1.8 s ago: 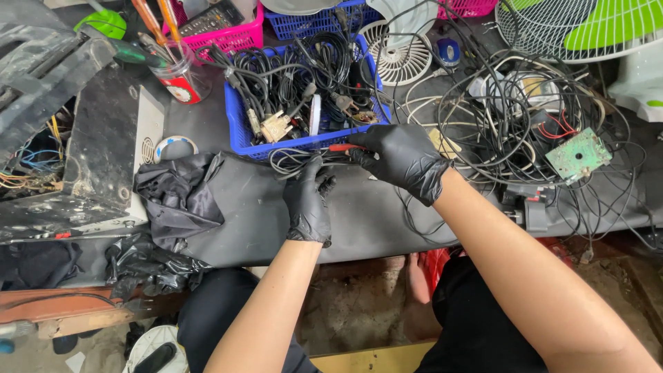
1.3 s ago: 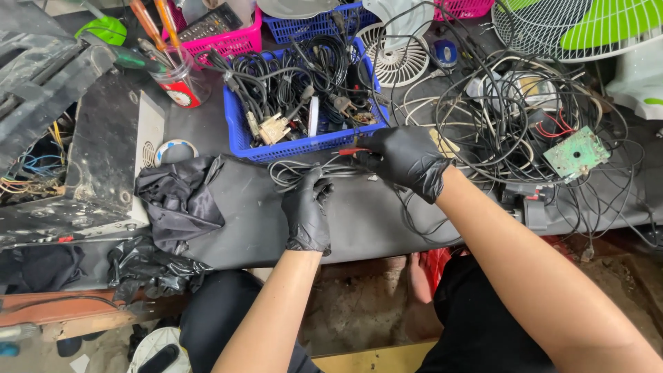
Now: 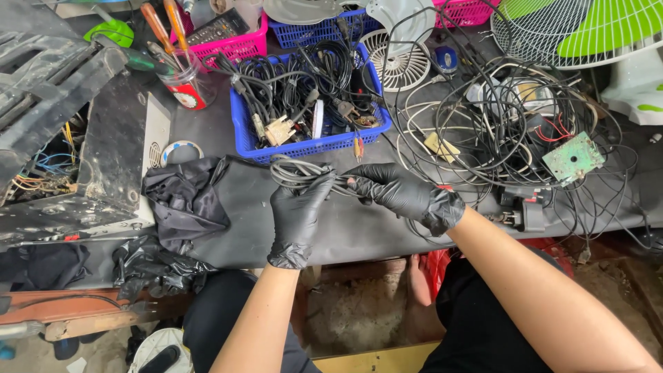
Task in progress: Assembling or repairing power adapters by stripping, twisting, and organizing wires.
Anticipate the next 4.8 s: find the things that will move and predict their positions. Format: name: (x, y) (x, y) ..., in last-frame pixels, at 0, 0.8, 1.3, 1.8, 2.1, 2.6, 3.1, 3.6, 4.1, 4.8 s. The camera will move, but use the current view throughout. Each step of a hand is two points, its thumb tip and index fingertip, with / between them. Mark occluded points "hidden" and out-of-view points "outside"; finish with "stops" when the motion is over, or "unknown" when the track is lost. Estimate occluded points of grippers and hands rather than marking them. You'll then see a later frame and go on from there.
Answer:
bundled dark power cord: (311, 176) (374, 74) (333, 37) (325, 72) (331, 69) stops
black USB cable: hidden hidden hidden hidden hidden (517, 113) (645, 52) (467, 116) (391, 225) (424, 208)
left hand: (336, 177)/(324, 173) (326, 172)/(326, 168) (341, 183)/(337, 185) (342, 185)/(338, 191) (342, 188)/(339, 165) (363, 196)/(357, 196) (367, 198)/(363, 199) (362, 184)/(362, 178) (360, 193)/(368, 199) (399, 221)/(395, 231)
right hand: (347, 182)/(342, 183) (375, 84)/(373, 99) (333, 80)/(326, 38) (340, 79)/(324, 63) (470, 58)/(466, 59) (512, 115)/(527, 105) outside/(656, 39) (475, 103)/(474, 101) (409, 204)/(397, 199) (402, 145)/(404, 130)

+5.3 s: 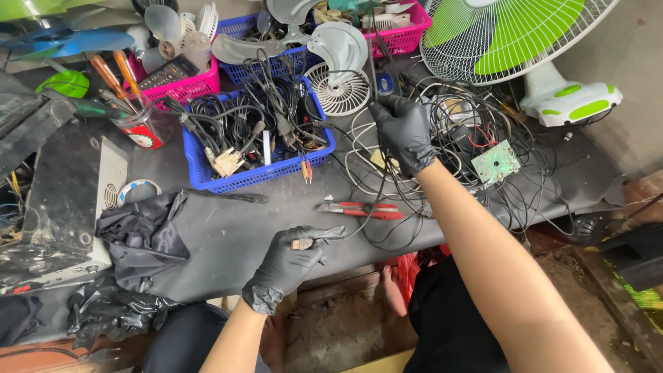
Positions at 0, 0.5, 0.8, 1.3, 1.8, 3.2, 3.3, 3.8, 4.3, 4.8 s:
black USB cable: (382, 176) (391, 146) (392, 124) (387, 92) (388, 91) (506, 63) (502, 78) (466, 75) (405, 96) (417, 86)
left hand: (329, 246)/(333, 239) (285, 206)/(268, 182) (287, 205)/(271, 183) (355, 165)/(348, 138) (381, 132)/(375, 125) (354, 102)/(352, 92) (373, 128)/(377, 127) (448, 137)/(453, 118) (404, 77)/(405, 81) (395, 110)/(380, 102)
right hand: (371, 107)/(371, 103) (425, 61)/(422, 66) (436, 43)/(429, 47) (388, 69)/(386, 73) (383, 87)/(379, 84) (532, 72)/(540, 55) (521, 68)/(519, 54) (496, 64)/(481, 42) (442, 105)/(433, 103) (449, 86)/(440, 83)

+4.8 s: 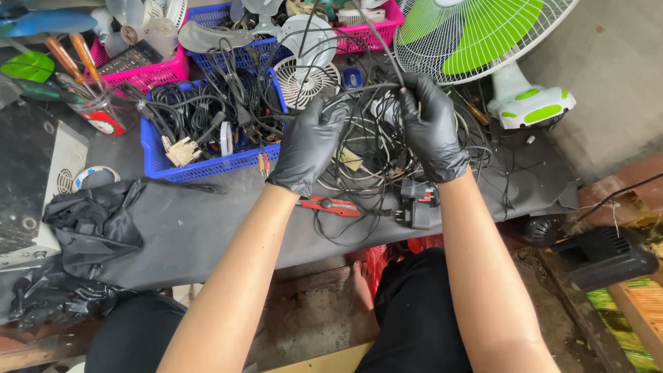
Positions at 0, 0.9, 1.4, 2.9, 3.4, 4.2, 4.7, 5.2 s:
black USB cable: (368, 86) (386, 73) (391, 68) (298, 129) (315, 106) (296, 133) (272, 173) (261, 173)
left hand: (345, 109)/(334, 100) (356, 99)/(360, 82) (342, 108)/(339, 112) (266, 13)/outside (313, 144)/(316, 147) (251, 202)/(267, 203) (249, 200)/(260, 196) (262, 202)/(268, 189)
right hand: (399, 88)/(390, 85) (386, 120)/(384, 111) (425, 87)/(426, 68) (287, 295)/(266, 290) (322, 143)/(306, 104) (392, 91)/(380, 59) (280, 167)/(277, 164) (274, 170)/(266, 169)

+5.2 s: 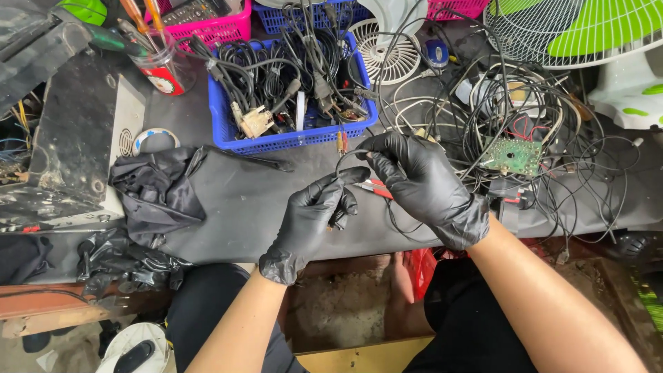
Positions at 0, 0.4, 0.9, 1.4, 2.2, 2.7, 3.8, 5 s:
black USB cable: (352, 154) (353, 159) (326, 161) (324, 163) (358, 143) (367, 149) (320, 172) (366, 200)
left hand: (346, 187)/(351, 172) (350, 190)/(358, 182) (330, 177)/(335, 183) (325, 164)/(335, 175) (354, 176)/(358, 176) (362, 191)/(364, 191) (317, 161)/(324, 163) (366, 201)/(372, 205)
right hand: (375, 153)/(367, 152) (360, 159)/(354, 162) (349, 176)/(342, 160) (342, 195)/(346, 199) (392, 131)/(383, 142) (380, 128)/(372, 135) (341, 198)/(338, 196) (365, 175)/(367, 165)

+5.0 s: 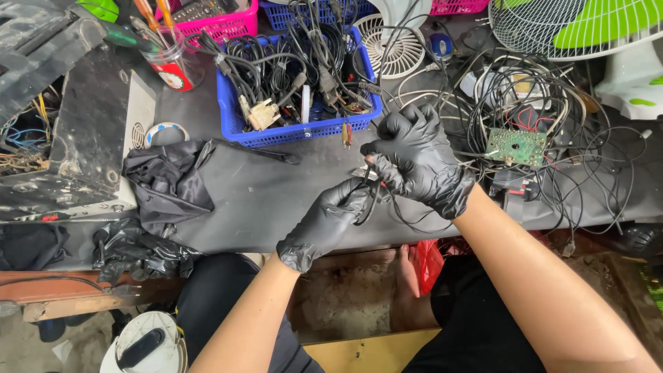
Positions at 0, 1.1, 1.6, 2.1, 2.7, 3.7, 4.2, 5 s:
black USB cable: (371, 192) (365, 170) (368, 172) (359, 162) (352, 160) (281, 157) (269, 159) (271, 150)
left hand: (371, 193)/(376, 197) (364, 197)/(373, 199) (365, 199)/(371, 204) (360, 193)/(353, 176) (359, 185)/(355, 179) (306, 165)/(308, 174) (303, 181)/(286, 153) (281, 138)/(292, 146)
right hand: (369, 167)/(372, 158) (380, 145)/(384, 154) (379, 146)/(384, 144) (383, 124)/(380, 121) (362, 142)/(362, 149) (362, 166)/(351, 156) (337, 209)/(339, 208) (367, 198)/(361, 190)

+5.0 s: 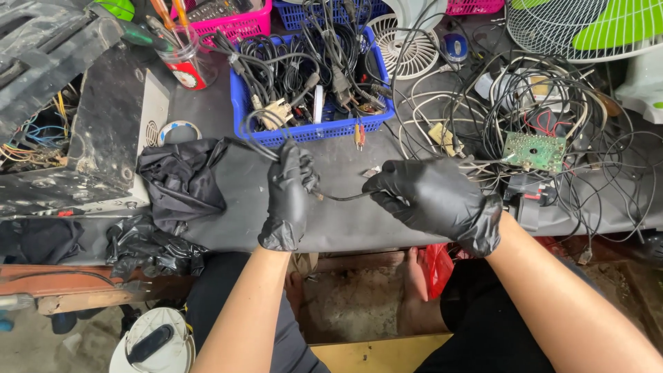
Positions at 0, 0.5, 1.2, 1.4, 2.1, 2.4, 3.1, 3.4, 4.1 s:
black USB cable: (282, 150) (369, 179) (374, 192) (376, 198) (366, 199) (376, 203) (364, 184) (367, 185) (362, 186)
left hand: (292, 138)/(303, 147) (382, 208)/(373, 209) (381, 214)/(385, 223) (388, 226)/(387, 234) (394, 207)/(389, 221) (395, 218)/(394, 226) (377, 187)/(375, 197) (402, 208)/(389, 203) (386, 196)/(384, 199)
right hand: (378, 200)/(373, 192) (381, 184)/(387, 165) (376, 181)/(367, 173) (373, 172)/(371, 168) (376, 183)/(387, 167) (366, 186)/(369, 164) (392, 164)/(389, 161) (391, 162)/(384, 161) (371, 167)/(358, 164)

